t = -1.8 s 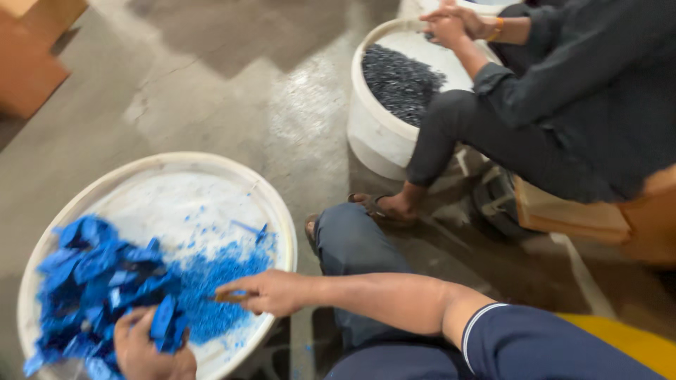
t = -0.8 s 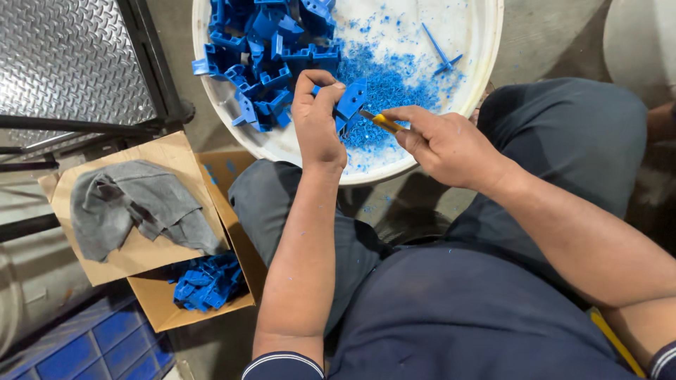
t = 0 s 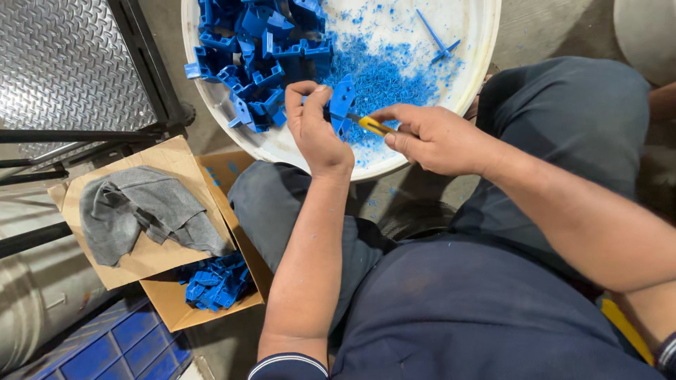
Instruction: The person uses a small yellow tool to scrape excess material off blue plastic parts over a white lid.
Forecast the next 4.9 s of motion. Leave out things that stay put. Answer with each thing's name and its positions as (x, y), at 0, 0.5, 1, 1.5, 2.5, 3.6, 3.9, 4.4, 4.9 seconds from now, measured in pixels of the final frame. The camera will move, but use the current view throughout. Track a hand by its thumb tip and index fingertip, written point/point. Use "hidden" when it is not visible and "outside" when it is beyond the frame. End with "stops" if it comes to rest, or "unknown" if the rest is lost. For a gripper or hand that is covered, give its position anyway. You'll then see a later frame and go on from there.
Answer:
yellow utility knife: (375, 127) (380, 125) (383, 117) (378, 116) (377, 120) (366, 110) (377, 101) (369, 104) (400, 78)
blue plastic part: (341, 103) (348, 106) (346, 110) (352, 109) (352, 107) (355, 137) (353, 128) (362, 133) (371, 110)
left hand: (321, 92)/(320, 93) (329, 93)/(325, 95) (328, 96)/(325, 99) (332, 95)/(328, 98) (332, 92)/(328, 99) (351, 117)/(349, 114) (342, 108)/(340, 104) (355, 114)/(352, 110) (342, 90)/(364, 91)
right hand: (389, 139)/(373, 117) (392, 139)/(375, 113) (398, 129)/(381, 107) (400, 131)/(383, 112) (387, 132)/(380, 112) (364, 138)/(368, 126) (369, 137)/(371, 125) (368, 139)/(370, 126) (394, 97)/(398, 112)

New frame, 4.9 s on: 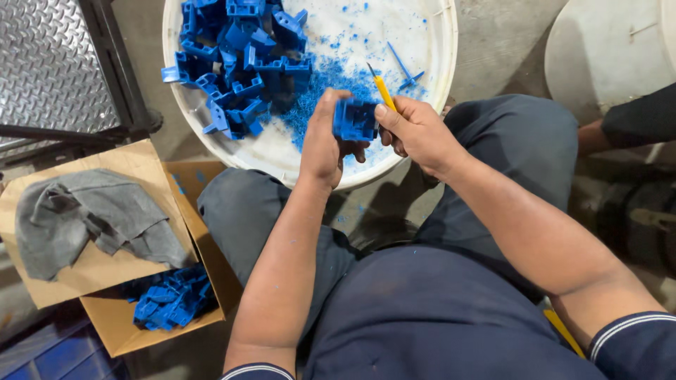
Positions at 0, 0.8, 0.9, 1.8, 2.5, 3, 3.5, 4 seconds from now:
yellow utility knife: (384, 93) (390, 134) (379, 142) (368, 157) (366, 150) (366, 146) (369, 134) (374, 147)
blue plastic part: (356, 120) (343, 138) (343, 143) (345, 152) (346, 143) (347, 148) (344, 144) (344, 150)
left hand: (330, 100)/(350, 102) (377, 165)/(351, 119) (374, 173)/(351, 126) (370, 174)/(358, 138) (379, 156)/(355, 129) (384, 149)/(353, 131) (384, 158)/(349, 126) (378, 166)/(351, 131)
right hand: (379, 109)/(381, 124) (388, 142)/(380, 122) (382, 149)/(376, 134) (377, 162)/(377, 145) (377, 152)/(378, 143) (376, 151)/(373, 141) (380, 139)/(381, 144) (381, 151)/(379, 143)

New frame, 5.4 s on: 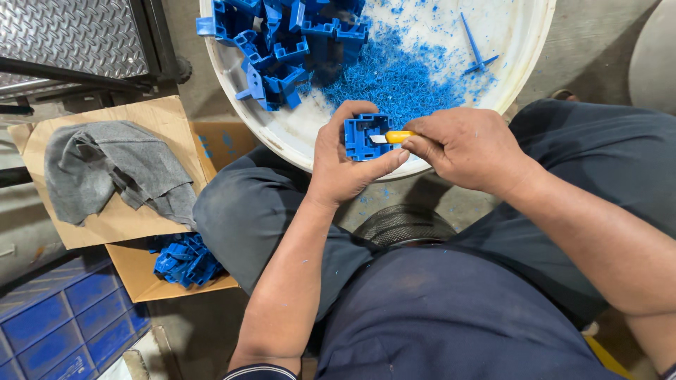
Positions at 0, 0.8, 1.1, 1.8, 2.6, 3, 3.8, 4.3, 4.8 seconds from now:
yellow utility knife: (397, 137) (401, 131) (400, 131) (398, 134) (396, 121) (394, 125) (401, 115) (397, 129) (395, 128)
left hand: (403, 157)/(378, 117) (391, 147)/(373, 110) (392, 149)/(375, 114) (396, 152)/(380, 117) (414, 146)/(377, 109) (420, 149)/(381, 111) (412, 139)/(377, 106) (407, 147)/(374, 107) (406, 147)/(375, 108)
right hand: (405, 144)/(407, 132) (410, 133)/(416, 134) (407, 134)/(418, 137) (405, 140)/(410, 134) (407, 123)/(415, 133) (405, 129)/(413, 135) (409, 123)/(412, 125) (407, 136)/(404, 121) (410, 136)/(401, 118)

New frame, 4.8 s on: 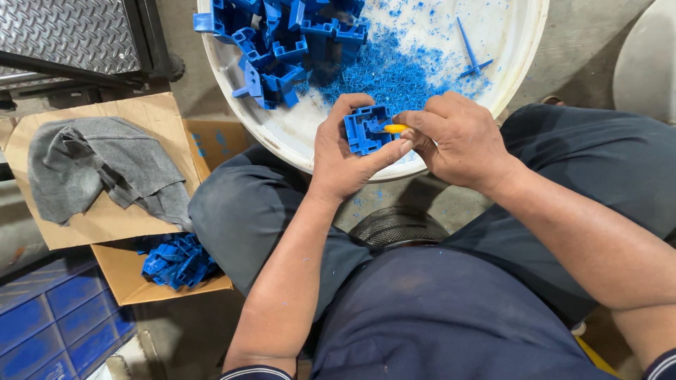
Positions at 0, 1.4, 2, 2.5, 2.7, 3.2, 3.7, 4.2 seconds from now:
yellow utility knife: (395, 129) (395, 142) stops
blue plastic part: (369, 130) (373, 139) stops
left hand: (406, 147)/(375, 108) (397, 164)/(385, 121) (399, 160)/(387, 121) (398, 165)/(385, 120) (399, 168)/(388, 124) (399, 168)/(388, 126) (400, 160)/(385, 122) (401, 167)/(388, 124)
right hand: (409, 137)/(401, 119) (404, 151)/(404, 131) (401, 149)/(403, 132) (406, 153)/(407, 135) (404, 157)/(408, 137) (404, 157)/(405, 138) (404, 150)/(404, 136) (402, 150)/(404, 144)

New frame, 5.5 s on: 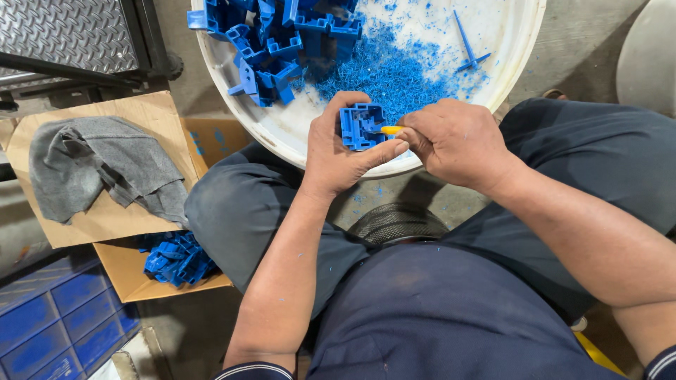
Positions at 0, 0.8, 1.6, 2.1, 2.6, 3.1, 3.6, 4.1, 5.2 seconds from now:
yellow utility knife: (392, 130) (391, 129) (390, 130) (388, 140) (411, 98) (413, 94) (431, 142) (403, 135) (427, 102)
blue plastic part: (362, 127) (362, 126) (361, 127) (369, 137) (340, 129) (334, 152) (376, 147) (395, 151) (392, 121)
left hand: (402, 147)/(371, 108) (403, 148)/(371, 109) (401, 148)/(370, 108) (404, 156)/(381, 117) (370, 156)/(347, 106) (341, 120)/(322, 85) (385, 161)/(371, 122) (428, 171)/(430, 143) (362, 124)/(364, 117)
right hand: (400, 135)/(405, 126) (400, 139)/(404, 125) (401, 139)/(403, 130) (397, 137)/(405, 147) (410, 116)/(394, 101) (412, 119)/(414, 112) (422, 170)/(416, 142) (399, 166)/(392, 137) (404, 119)/(409, 105)

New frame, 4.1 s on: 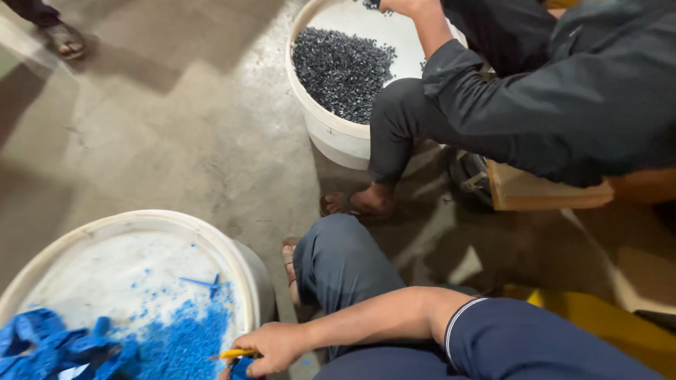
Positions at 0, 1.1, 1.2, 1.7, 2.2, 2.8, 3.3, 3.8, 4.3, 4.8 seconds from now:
yellow utility knife: (236, 354) (216, 332) (210, 341) (207, 346) (203, 372) outside (214, 359) (224, 356) stops
blue plastic part: (242, 368) (211, 363) (205, 371) outside outside outside outside outside stops
left hand: (281, 348)/(262, 332) outside outside outside outside outside outside outside stops
right hand: (251, 377)/(232, 361) (214, 356)/(211, 343) (206, 359)/(204, 347) (212, 349)/(206, 351) (201, 376)/(207, 370) outside outside/(211, 359) outside/(229, 352) outside/(233, 350) outside/(235, 354)

